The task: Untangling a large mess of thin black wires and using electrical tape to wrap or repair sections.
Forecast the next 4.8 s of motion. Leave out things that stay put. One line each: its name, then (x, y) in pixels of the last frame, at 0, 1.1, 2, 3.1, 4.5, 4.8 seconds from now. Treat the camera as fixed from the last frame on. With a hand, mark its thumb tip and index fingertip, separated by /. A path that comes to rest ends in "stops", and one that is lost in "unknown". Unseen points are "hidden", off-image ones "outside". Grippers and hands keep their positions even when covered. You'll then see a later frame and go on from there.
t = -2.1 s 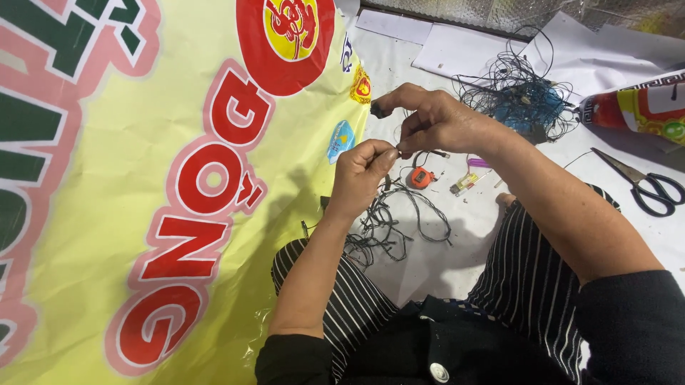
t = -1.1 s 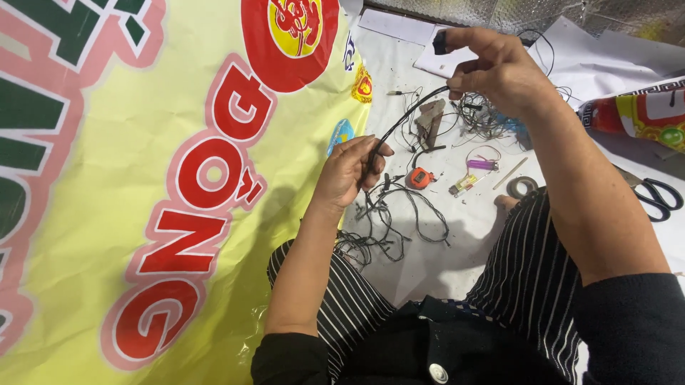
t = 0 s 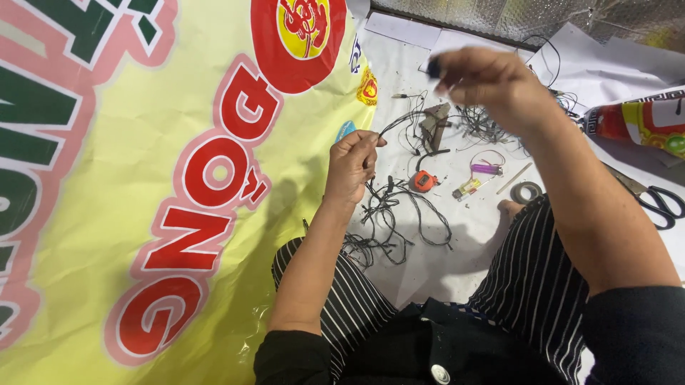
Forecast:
bundle of thin black wires: (380, 135) (381, 145) (393, 142) (379, 145) (389, 142) (392, 143)
piece of black electrical tape: (433, 68) (388, 133) (399, 114) (395, 140) (406, 158) (409, 153)
left hand: (374, 139)/(378, 141) (392, 149)/(396, 144) (392, 144)/(394, 155) (390, 146)/(390, 151) (400, 146)/(401, 145) (400, 150)/(401, 144)
right hand: (453, 99)/(432, 67) (416, 149)/(395, 132) (425, 139)/(400, 117) (429, 162)/(401, 137) (414, 167)/(399, 129) (417, 161)/(404, 117)

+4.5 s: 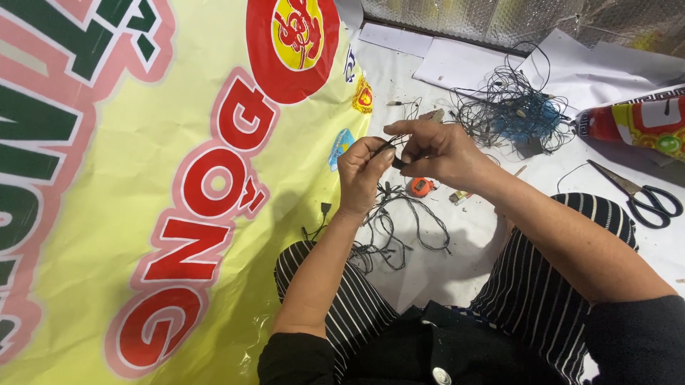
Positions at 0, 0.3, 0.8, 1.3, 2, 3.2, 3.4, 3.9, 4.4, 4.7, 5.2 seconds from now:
bundle of thin black wires: (381, 148) (384, 148) (383, 145) (377, 138) (385, 148) (400, 153) (403, 152) (404, 147) (401, 149) (398, 156) (396, 159)
piece of black electrical tape: (398, 163) (400, 158) (400, 153) (392, 151) (403, 149) (408, 157) (410, 158) (407, 150) (408, 157) stops
left hand: (392, 152)/(393, 151) (392, 155)/(393, 150) (391, 149)/(388, 149) (375, 144)/(374, 146) (378, 144)/(390, 149) (396, 154)/(404, 159) (399, 155)/(404, 161) (399, 149)/(405, 157) (401, 153)/(406, 161) (409, 163)/(409, 163) (406, 159)/(406, 165)
right hand: (406, 171)/(390, 135) (409, 165)/(394, 124) (413, 150)/(406, 113) (434, 126)/(436, 117) (419, 147)/(414, 145) (420, 158)/(414, 156) (421, 157)/(413, 154) (419, 163)/(405, 160) (418, 155)/(410, 152) (420, 156)/(413, 152) (416, 160)/(416, 156)

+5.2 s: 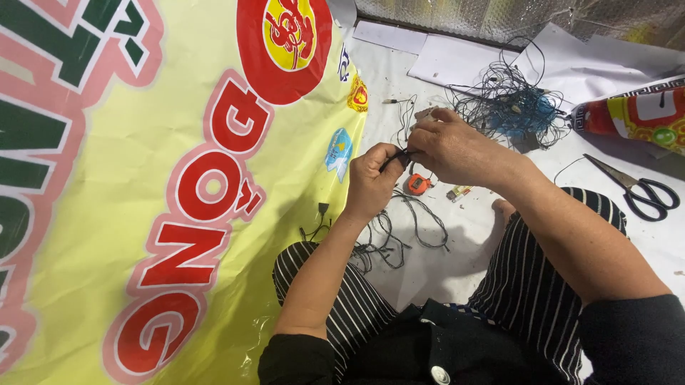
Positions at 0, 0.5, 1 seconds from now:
right hand: (414, 158)/(414, 154) (420, 160)/(415, 138) (413, 157)/(405, 146)

